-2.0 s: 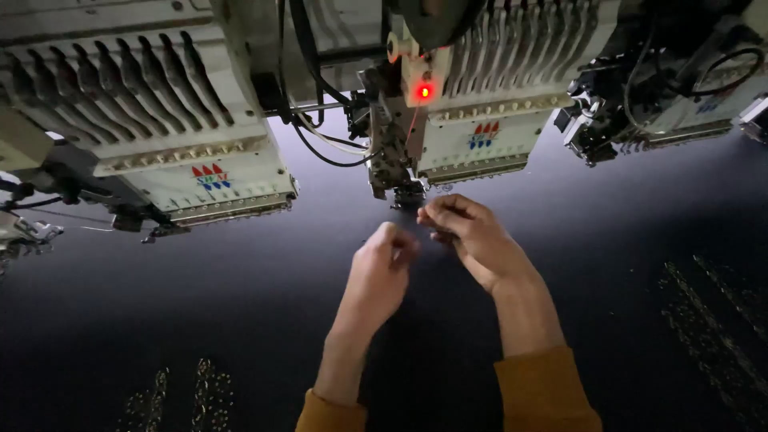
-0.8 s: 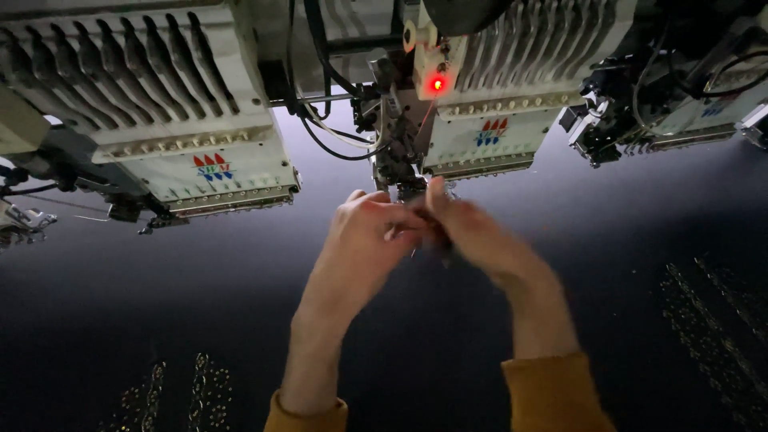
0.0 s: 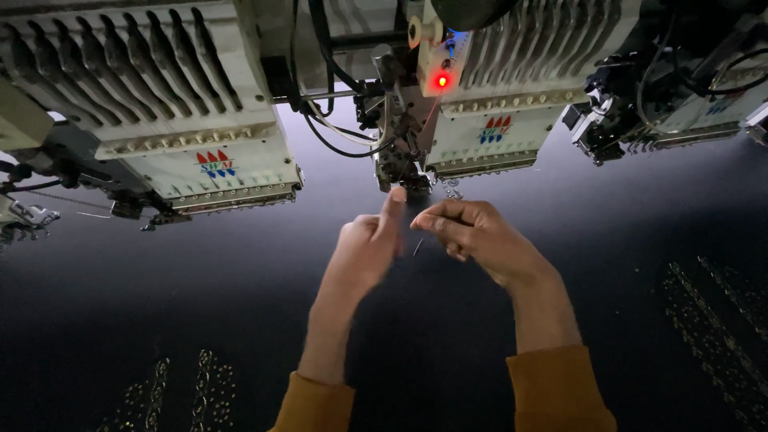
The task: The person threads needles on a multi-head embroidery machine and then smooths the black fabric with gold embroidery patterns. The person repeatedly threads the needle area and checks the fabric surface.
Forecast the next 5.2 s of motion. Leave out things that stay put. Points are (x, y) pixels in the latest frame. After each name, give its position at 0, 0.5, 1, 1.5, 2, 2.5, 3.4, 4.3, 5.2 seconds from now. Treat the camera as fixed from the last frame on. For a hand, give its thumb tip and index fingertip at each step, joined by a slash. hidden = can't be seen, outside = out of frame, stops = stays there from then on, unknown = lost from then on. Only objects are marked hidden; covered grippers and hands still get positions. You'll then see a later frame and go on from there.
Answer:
thin dark needle thread: (413, 224) (415, 219) (411, 225) (439, 189) (437, 189) (435, 190) (439, 181) stops
left hand: (402, 194)/(404, 257) (404, 219)/(408, 223) (401, 213)/(400, 223) (384, 207)/(383, 229) (390, 209)/(387, 228) (389, 210)/(388, 229) (427, 197)/(432, 177) (432, 186)/(430, 177) (348, 234)/(346, 249)
right hand: (425, 220)/(418, 226) (419, 218)/(412, 221) (415, 227)/(408, 224) (449, 193)/(452, 192) (447, 195)/(450, 193) (446, 193)/(449, 192) (450, 181)/(451, 184) (447, 183)/(451, 180) (453, 213)/(440, 183)

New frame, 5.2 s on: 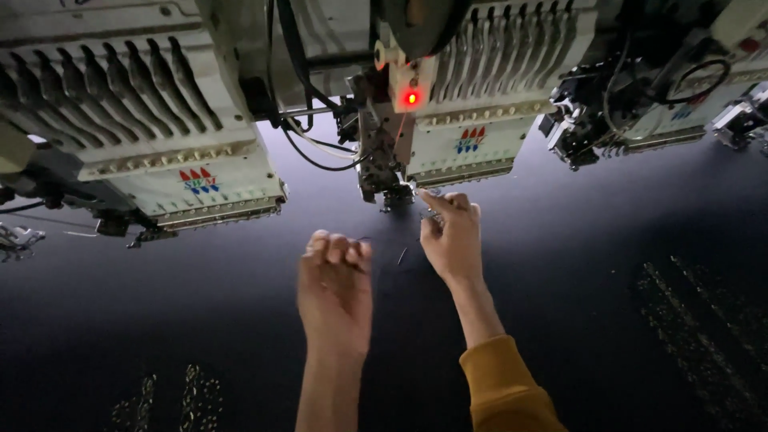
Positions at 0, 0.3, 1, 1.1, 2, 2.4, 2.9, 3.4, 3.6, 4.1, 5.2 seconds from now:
thin dark needle thread: (415, 191) (410, 226) (412, 225) (413, 225) (423, 177) hidden hidden hidden hidden hidden hidden
left hand: (326, 244)/(324, 259) (416, 277)/(410, 281) (412, 272)/(410, 273) (413, 273)/(410, 274) (415, 279)/(417, 276) (351, 252)/(356, 249) (409, 292)/(363, 246) (376, 422)/(386, 372) (377, 410)/(384, 393) outside unknown
right hand: (434, 220)/(420, 191) (442, 213)/(418, 201) (437, 213)/(416, 198) (433, 212)/(417, 197) (438, 173)/(440, 173) (468, 189)/(461, 171) (480, 209)/(467, 213) (455, 326)/(440, 299) outside/(422, 404) outside unknown

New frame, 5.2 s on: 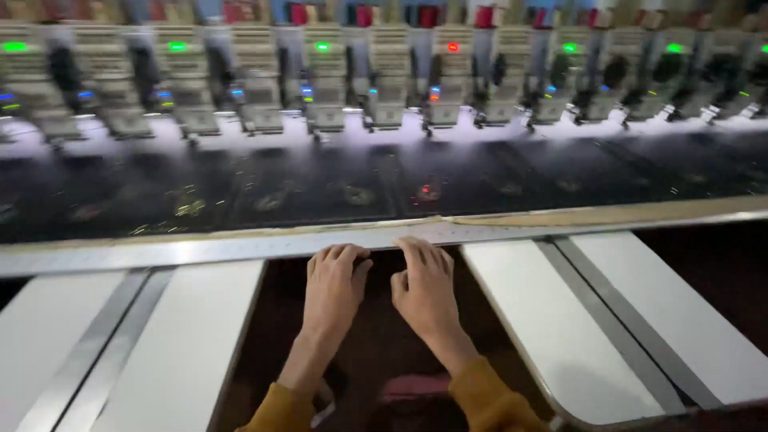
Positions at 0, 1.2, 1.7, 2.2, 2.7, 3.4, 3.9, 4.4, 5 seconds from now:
left hand: (369, 260)/(367, 257) outside outside outside (174, 294)/(155, 270) (314, 169)/(310, 169) (337, 192)/(329, 195) (370, 160)/(357, 155) (378, 153)/(369, 150)
right hand: (404, 271)/(395, 239) outside outside outside (239, 344)/(245, 321) (334, 193)/(339, 183) (351, 182)/(356, 176) (380, 154)/(381, 150) (388, 140)/(393, 138)

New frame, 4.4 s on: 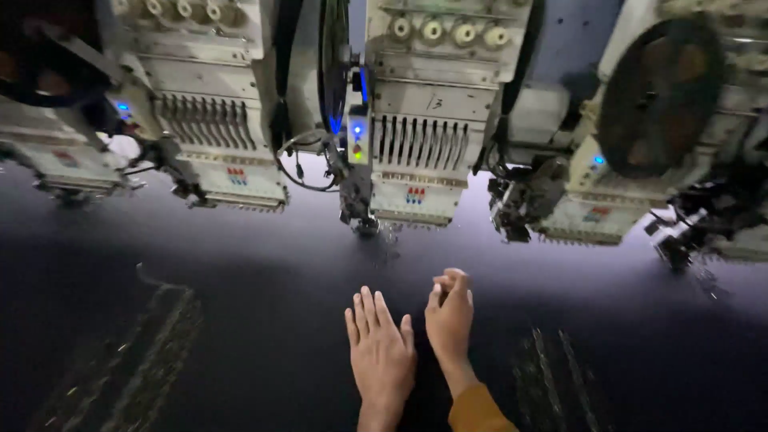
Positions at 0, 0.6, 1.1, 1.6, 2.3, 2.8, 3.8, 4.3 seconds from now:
thin pale needle thread: hidden (462, 241) (455, 250) (461, 259) (454, 231) hidden hidden hidden
loose gold thread strand: (149, 280) (149, 280) (149, 280) (149, 280) (149, 280) (149, 280) (149, 280) (321, 294)
left hand: (407, 318)/(376, 293) (432, 300)/(410, 285) (428, 293)/(416, 277) (453, 304)/(454, 307) (448, 290)/(451, 289) (418, 284)/(420, 286) (322, 363)/(319, 366) (315, 367)/(315, 372)
right hand: (440, 288)/(444, 276) (466, 242)/(481, 239) (461, 256)/(477, 250) (441, 403)/(444, 410) (460, 232)/(455, 229) (443, 273)/(433, 279) (348, 309)/(352, 309) (361, 300)/(357, 303)

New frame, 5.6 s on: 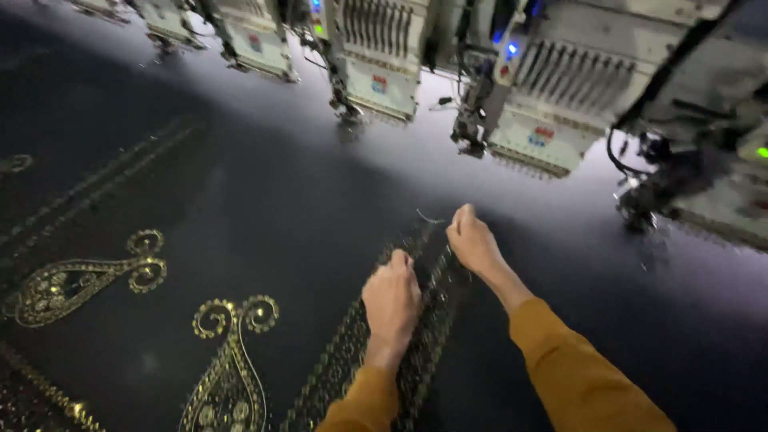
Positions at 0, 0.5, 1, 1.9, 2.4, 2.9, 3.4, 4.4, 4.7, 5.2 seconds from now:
loose gold thread strand: (430, 220) (477, 270) (495, 260) (490, 258) (489, 307) (553, 431) hidden hidden hidden hidden
left hand: (411, 262)/(405, 268) (417, 226)/(415, 232) (439, 220)/(439, 224) (422, 227)/(421, 220) (487, 344)/(486, 330) (524, 425)/(529, 421) outside (531, 276)/(541, 260) (542, 269)/(543, 278) (544, 275)/(552, 273)
right hand: (454, 224)/(459, 224) (485, 289)/(492, 283) (478, 287)/(485, 284) (482, 283)/(489, 279) (498, 332)/(484, 320) outside outside (582, 389)/(629, 360) (582, 365)/(626, 335) (585, 358)/(629, 330)

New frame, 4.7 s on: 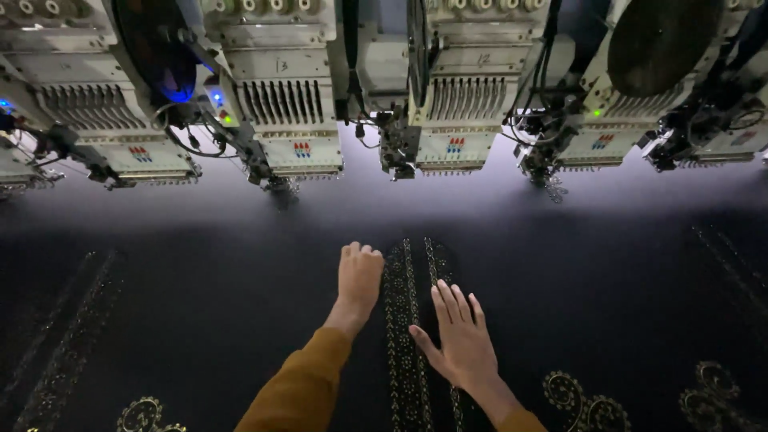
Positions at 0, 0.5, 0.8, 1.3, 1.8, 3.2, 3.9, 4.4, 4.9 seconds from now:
left hand: (371, 261)/(376, 268) (376, 265)/(380, 261) (375, 289)/(375, 267) (378, 259)/(380, 257) (380, 287)/(388, 273) outside outside outside outside
right hand: (412, 330)/(435, 287) (411, 324)/(433, 283) (412, 326)/(432, 286) (412, 323)/(430, 286) (417, 323)/(433, 285) outside outside outside outside

